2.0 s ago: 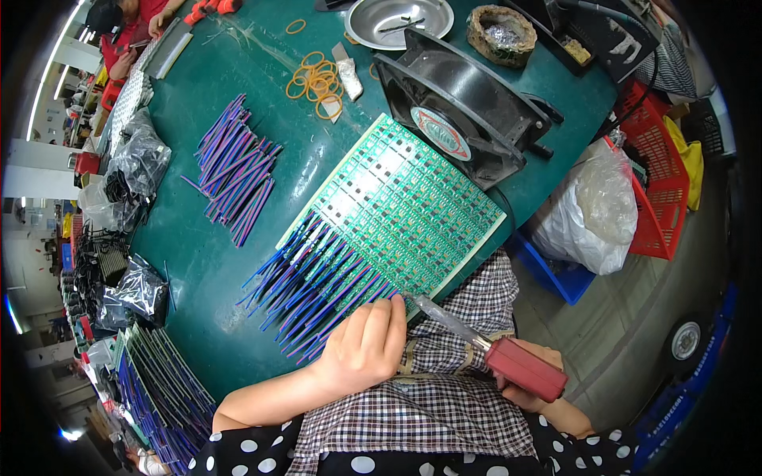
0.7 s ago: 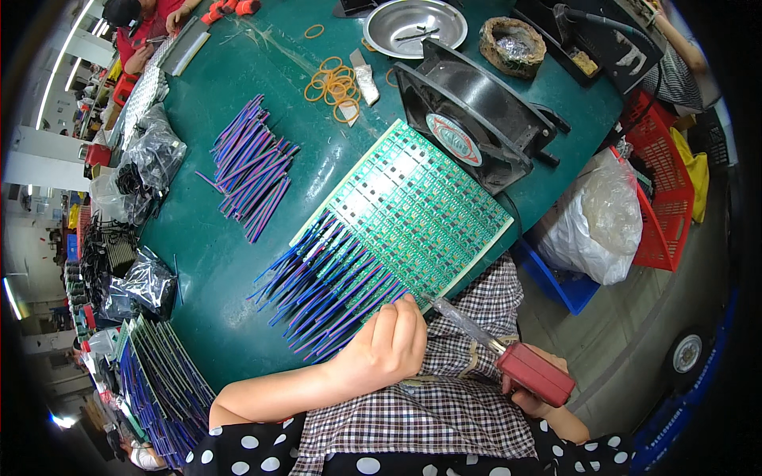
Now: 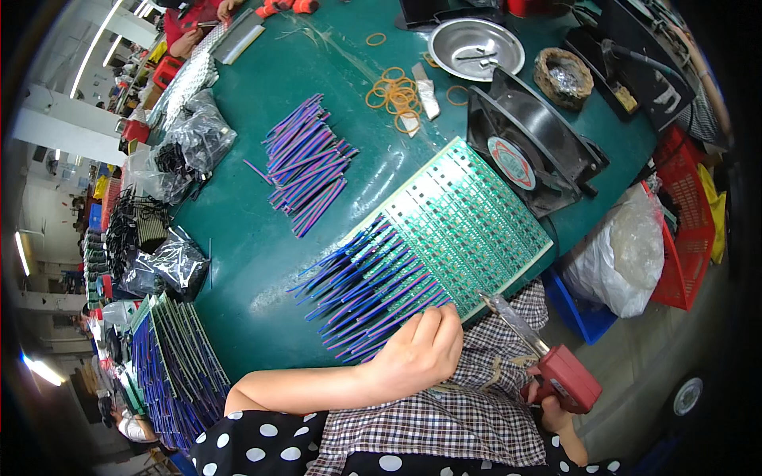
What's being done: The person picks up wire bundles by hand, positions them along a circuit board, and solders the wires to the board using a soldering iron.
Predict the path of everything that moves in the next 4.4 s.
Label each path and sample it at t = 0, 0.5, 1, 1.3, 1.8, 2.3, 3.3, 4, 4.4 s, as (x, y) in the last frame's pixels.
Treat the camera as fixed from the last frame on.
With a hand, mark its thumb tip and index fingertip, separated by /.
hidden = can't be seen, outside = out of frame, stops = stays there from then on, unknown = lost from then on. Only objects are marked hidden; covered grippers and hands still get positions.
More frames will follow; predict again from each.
soldering iron with red handle: (554, 365) (554, 357) (555, 358) (551, 369) (537, 380) (529, 379) (535, 382) (561, 360) (554, 337)
blue and purple ribbon wire: (442, 305) (402, 340) (402, 340) hidden hidden hidden hidden hidden hidden
blue and purple ribbon wire: hidden (333, 179) (331, 182) (443, 309) (439, 310) (440, 309) (438, 309) (413, 351) (413, 351)
blue and purple ribbon wire: hidden hidden (330, 206) (330, 206) (330, 206) (330, 206) (330, 206) (330, 206) (345, 182)
left hand: (440, 332)/(448, 308) (328, 193)/(326, 184) (328, 187)/(328, 181) (437, 315)/(438, 306) (432, 327)/(445, 312) (433, 329)/(446, 311) (436, 326)/(446, 313) (425, 319)/(438, 299) (347, 204)/(348, 193)
right hand: (539, 404)/(539, 361) (539, 400)/(542, 353) (540, 401)/(542, 358) (516, 399)/(534, 369) (517, 416)/(530, 371) (520, 411)/(523, 380) (512, 418)/(532, 372) (549, 400)/(549, 354) (541, 383)/(538, 335)

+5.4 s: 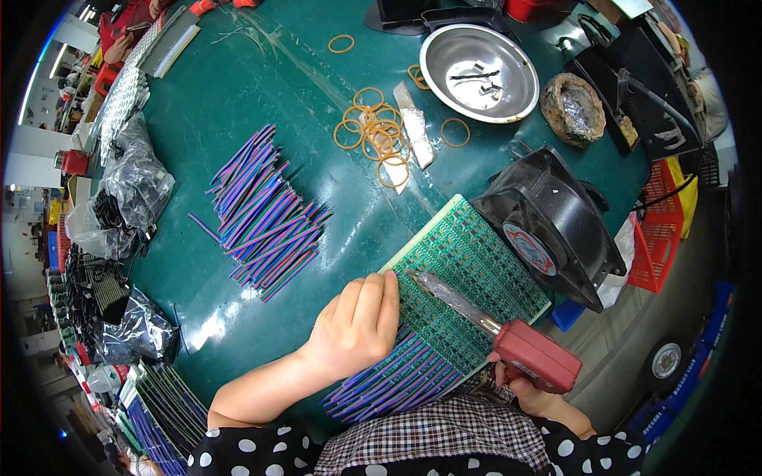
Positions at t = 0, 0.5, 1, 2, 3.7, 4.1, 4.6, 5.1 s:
soldering iron with red handle: (514, 340) (500, 342) (506, 342) (503, 342) (500, 344) (501, 343) (508, 350) (667, 268)
right hand: (491, 384)/(490, 354) (474, 386)/(497, 332) (485, 389)/(497, 338) (482, 392)/(500, 334) (480, 391)/(494, 340) (481, 389)/(494, 336) (481, 396)/(504, 339) (614, 292)/(622, 258)

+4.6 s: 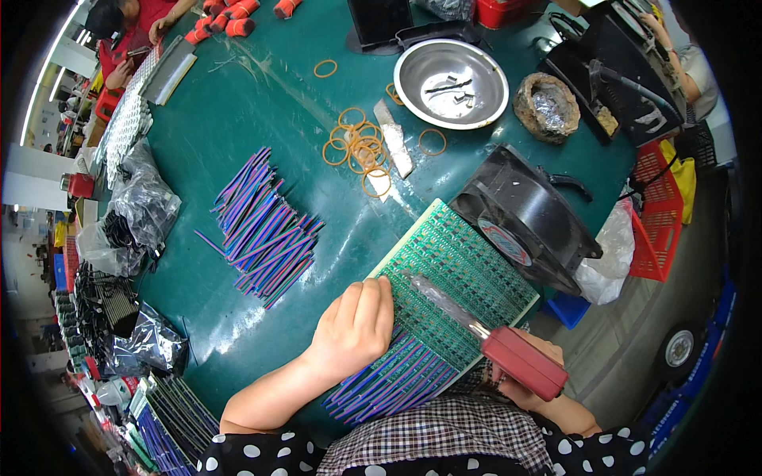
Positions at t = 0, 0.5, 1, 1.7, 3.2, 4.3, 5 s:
soldering iron with red handle: (502, 346) (657, 250) (653, 364) (502, 327) (528, 330) (525, 330) (506, 340)
blue and purple ribbon wire: (383, 277) hidden hidden (386, 276) (310, 352) stops
blue and purple ribbon wire: hidden hidden hidden hidden (301, 259) (355, 280) (390, 283)
left hand: (374, 304)/(381, 277) (372, 297)/(378, 275) (372, 302)/(378, 274) (381, 307)/(382, 280) (298, 266)/(300, 260) (354, 286)/(360, 275) (380, 310)/(388, 283)
right hand: (479, 393)/(497, 336) (602, 280)/(609, 246) (621, 419)/(640, 342) (487, 374)/(494, 324) (523, 376)/(518, 324) (516, 377)/(512, 330) (486, 376)/(493, 343)

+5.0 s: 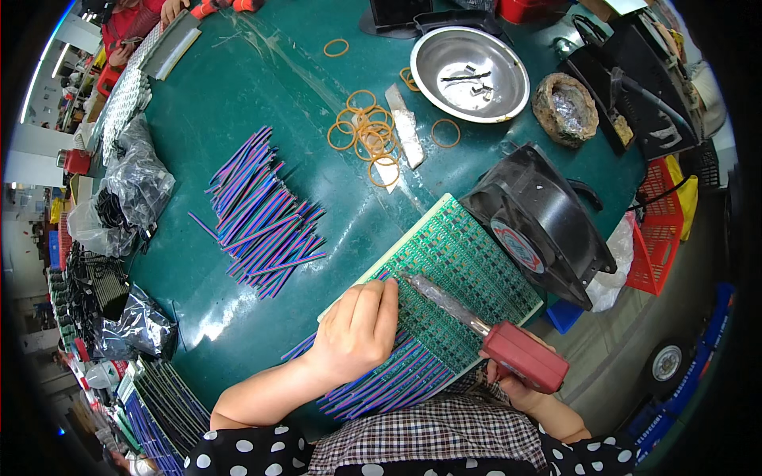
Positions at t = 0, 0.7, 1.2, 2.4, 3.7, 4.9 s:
soldering iron with red handle: (504, 343) (497, 347) (495, 345) (494, 347) (524, 341) (509, 346)
blue and purple ribbon wire: (392, 278) (388, 277) (389, 276) (387, 278) (325, 329) (325, 329)
blue and purple ribbon wire: (292, 263) (292, 263) (292, 263) (292, 263) (292, 263) (393, 285)
left hand: (379, 306)/(390, 278) (378, 307)/(388, 279) (378, 306)/(389, 278) (381, 306)/(390, 280) (347, 288)/(355, 266) (383, 307)/(394, 286)
right hand: (481, 378)/(490, 345) (473, 385)/(496, 333) (470, 386)/(494, 333) (471, 387)/(495, 337) (498, 379)/(512, 337) (487, 380)/(495, 350)

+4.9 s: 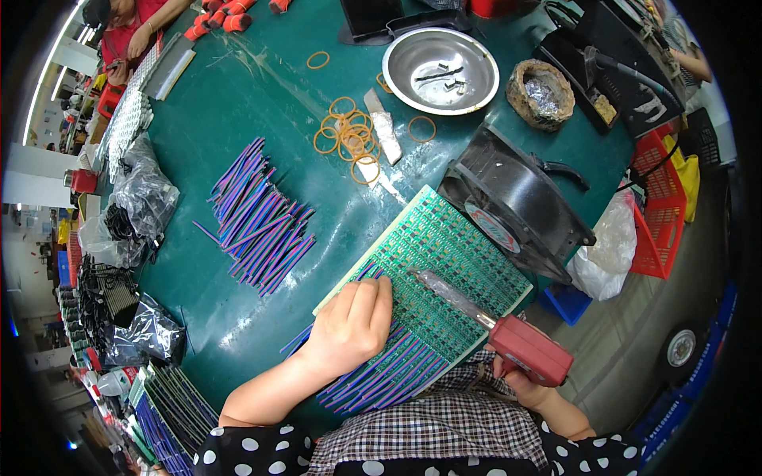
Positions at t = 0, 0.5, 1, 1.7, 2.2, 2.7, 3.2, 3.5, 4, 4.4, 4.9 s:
soldering iron with red handle: (508, 336) (495, 336) (501, 340) (498, 343) (494, 344) (493, 341) (506, 341) (518, 337) (518, 333) stops
blue and purple ribbon wire: (382, 276) (383, 275) (382, 274) (383, 274) (383, 276) (384, 275) (382, 275) (376, 275) (336, 329) stops
blue and purple ribbon wire: hidden hidden hidden hidden hidden hidden (289, 266) (289, 266) (311, 239) (298, 233) (307, 236)
left hand: (376, 299)/(384, 278) (374, 301)/(381, 276) (375, 302)/(381, 276) (377, 304)/(383, 278) (378, 304)/(384, 278) (377, 303)/(383, 279) (378, 300)/(382, 276) (383, 299)/(387, 278) (307, 251)/(303, 243) (296, 239)/(294, 231) (306, 245)/(302, 229)
right hand: (488, 372)/(494, 341) (476, 379)/(491, 329) (478, 385)/(497, 331) (475, 389)/(493, 335) (474, 387)/(490, 334) (473, 386)/(492, 332) (486, 383)/(500, 331) (494, 380)/(509, 327) (491, 369)/(507, 331) stops

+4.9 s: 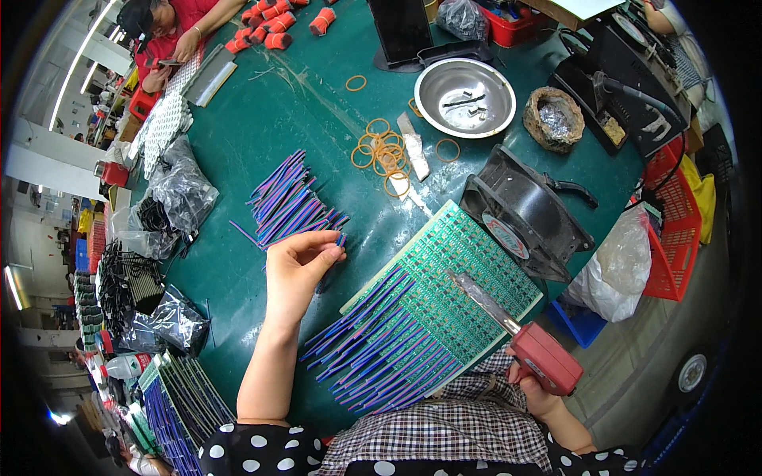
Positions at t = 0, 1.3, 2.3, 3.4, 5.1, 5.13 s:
soldering iron with red handle: (530, 342) (536, 341) hidden (514, 354) (509, 362) (509, 361)
blue and purple ribbon wire: (338, 243) (342, 287) stops
blue and purple ribbon wire: hidden hidden (340, 253) (412, 286) hidden hidden
left hand: (337, 249)/(334, 235) (296, 278)/(284, 259) (342, 258)/(338, 255) (401, 310)/(410, 288) unknown
right hand: (504, 382)/(520, 339) (524, 381)/(519, 342) unknown

